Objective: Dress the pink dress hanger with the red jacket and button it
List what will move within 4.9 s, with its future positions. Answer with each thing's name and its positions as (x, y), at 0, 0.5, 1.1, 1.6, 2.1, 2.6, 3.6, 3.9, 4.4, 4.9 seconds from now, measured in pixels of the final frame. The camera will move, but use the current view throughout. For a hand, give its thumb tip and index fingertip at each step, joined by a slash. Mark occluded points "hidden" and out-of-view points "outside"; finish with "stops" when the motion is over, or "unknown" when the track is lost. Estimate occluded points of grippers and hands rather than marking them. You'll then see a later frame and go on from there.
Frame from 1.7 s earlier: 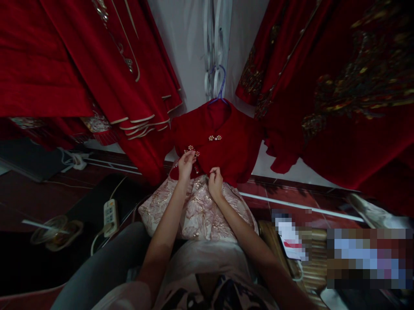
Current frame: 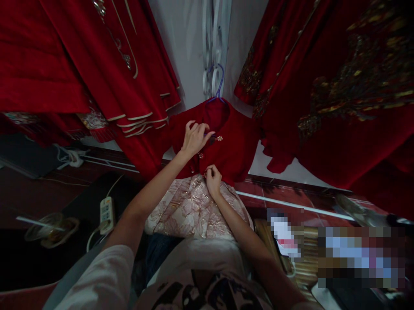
red jacket with gold buttons: (218, 145) (222, 137) (218, 120) (207, 141) (182, 151) stops
pink brocade dress: (195, 207) (195, 207) (195, 207) (202, 185) (201, 185) (201, 190) (200, 198) stops
left hand: (211, 131)/(208, 129) (192, 129)/(179, 115) (168, 116)/(171, 113) (171, 148)/(171, 148) (187, 123)/(187, 121) (170, 142)/(168, 146) (215, 149)/(216, 151) (215, 146)/(217, 148) stops
right hand: (210, 169)/(206, 170) (213, 134)/(209, 129) (252, 119)/(250, 120) (260, 116)/(258, 124) (257, 119)/(257, 120) (260, 142)/(257, 145) (274, 136)/(274, 137) (278, 134)/(279, 135) (278, 133)/(279, 134) (279, 131)/(278, 132)

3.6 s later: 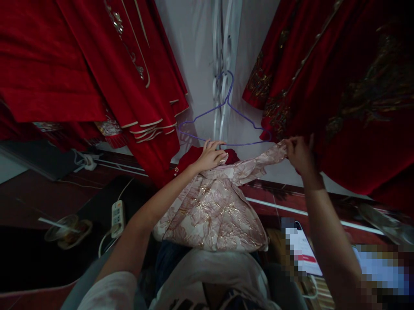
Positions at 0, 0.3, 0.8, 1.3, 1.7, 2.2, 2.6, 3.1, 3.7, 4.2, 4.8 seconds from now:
red jacket with gold buttons: (193, 156) (193, 156) (193, 156) (193, 156) (193, 156) (193, 156) (193, 156) (193, 156) (182, 164) (179, 156) (207, 133)
pink brocade dress: (210, 205) (210, 203) (210, 203) (211, 203) (213, 203) (211, 195) stops
left hand: (225, 155)/(225, 156) (225, 151)/(226, 153) (223, 149)/(226, 151) (224, 149)/(227, 152) (227, 151)/(230, 155) (177, 134)/(178, 135) (181, 129)/(181, 132) (197, 123)/(196, 126) (181, 174)/(179, 155) (180, 135)/(180, 136) (211, 111)/(209, 109)
right hand: (287, 141)/(287, 142) (291, 138)/(293, 140) (292, 137)/(292, 138) (293, 135)/(291, 137) (268, 127)/(267, 127) (264, 125)/(262, 123) (265, 124)/(262, 124) (267, 122)/(265, 123) (267, 122)/(265, 122) (267, 121)/(266, 124) (257, 123)/(259, 130)

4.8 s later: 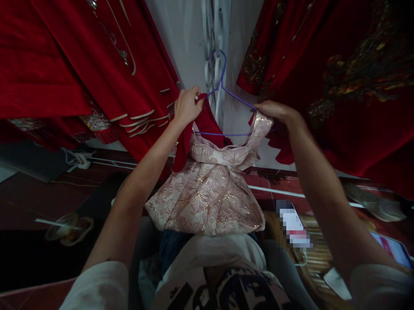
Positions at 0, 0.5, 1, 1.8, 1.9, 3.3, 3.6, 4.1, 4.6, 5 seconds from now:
red jacket with gold buttons: (202, 122) (202, 122) (215, 123) (224, 119) (224, 119) (221, 134) (220, 133) (222, 134) stops
pink brocade dress: (209, 183) (213, 206) stops
left hand: (204, 99)/(203, 98) (197, 98)/(198, 99) (201, 99)/(200, 98) (199, 106)/(197, 102) (199, 106)/(196, 102) (212, 140)/(214, 135) (208, 141)/(203, 137) (210, 140)/(211, 135) (209, 142)/(211, 136) (214, 140)/(214, 137)
right hand: (252, 110)/(254, 117) (224, 132)/(221, 135) (228, 105)/(237, 100) (267, 127)/(272, 123) (260, 130)/(267, 129) (215, 132)/(220, 131) (217, 136)/(217, 131) stops

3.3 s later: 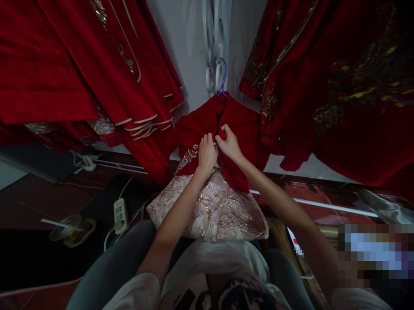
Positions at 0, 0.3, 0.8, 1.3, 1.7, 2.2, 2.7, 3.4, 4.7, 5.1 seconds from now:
left hand: (213, 143)/(216, 138) (209, 145)/(204, 140) (211, 143)/(212, 139) (210, 145)/(212, 139) (215, 143)/(216, 140) (217, 142)/(219, 140) (217, 143)/(221, 141) (217, 155)/(215, 154) (199, 151)/(186, 139) (197, 149)/(194, 145)
right hand: (216, 135)/(221, 134) (218, 140)/(218, 135) (216, 142)/(217, 138) (215, 140)/(216, 136) (217, 142)/(217, 137) (219, 140)/(220, 132) (220, 141)/(224, 130) (212, 167)/(215, 151) (212, 163)/(216, 157) (211, 162)/(212, 157)

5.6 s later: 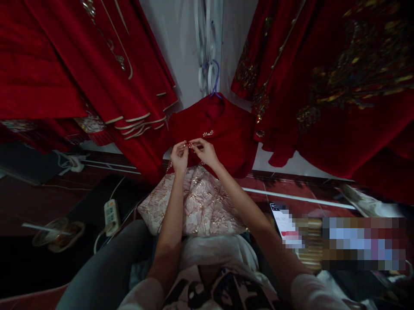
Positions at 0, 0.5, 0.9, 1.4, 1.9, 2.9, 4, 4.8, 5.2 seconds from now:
left hand: (186, 147)/(185, 143) (191, 147)/(189, 143) (193, 148)/(191, 144) (192, 147)/(191, 143) (190, 146)/(190, 144) (185, 160)/(179, 156) unknown
right hand: (194, 147)/(190, 143) (193, 147)/(191, 144) (194, 145)/(192, 141) (194, 145)/(192, 142) (193, 143)/(192, 141) (208, 171)/(209, 168) (215, 166)/(216, 164) (197, 163)/(199, 162) (194, 161)/(195, 161)

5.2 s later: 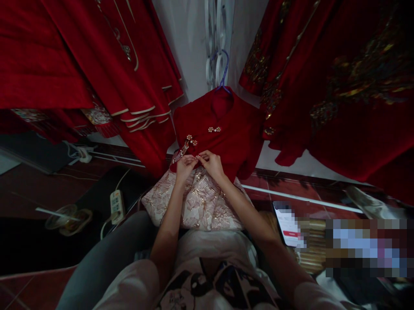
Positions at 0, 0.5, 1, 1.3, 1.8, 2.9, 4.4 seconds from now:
left hand: (197, 161)/(193, 157) (196, 160)/(193, 158) (195, 160)/(194, 158) (190, 157)/(190, 155) (194, 160)/(194, 159) (199, 155)/(198, 156) (194, 142)/(196, 140)
right hand: (198, 157)/(198, 157) (197, 157)/(197, 157) (198, 157)/(197, 157) (199, 158)/(200, 157) (205, 160)/(206, 158) (203, 167)/(205, 162) (212, 165)/(211, 162)

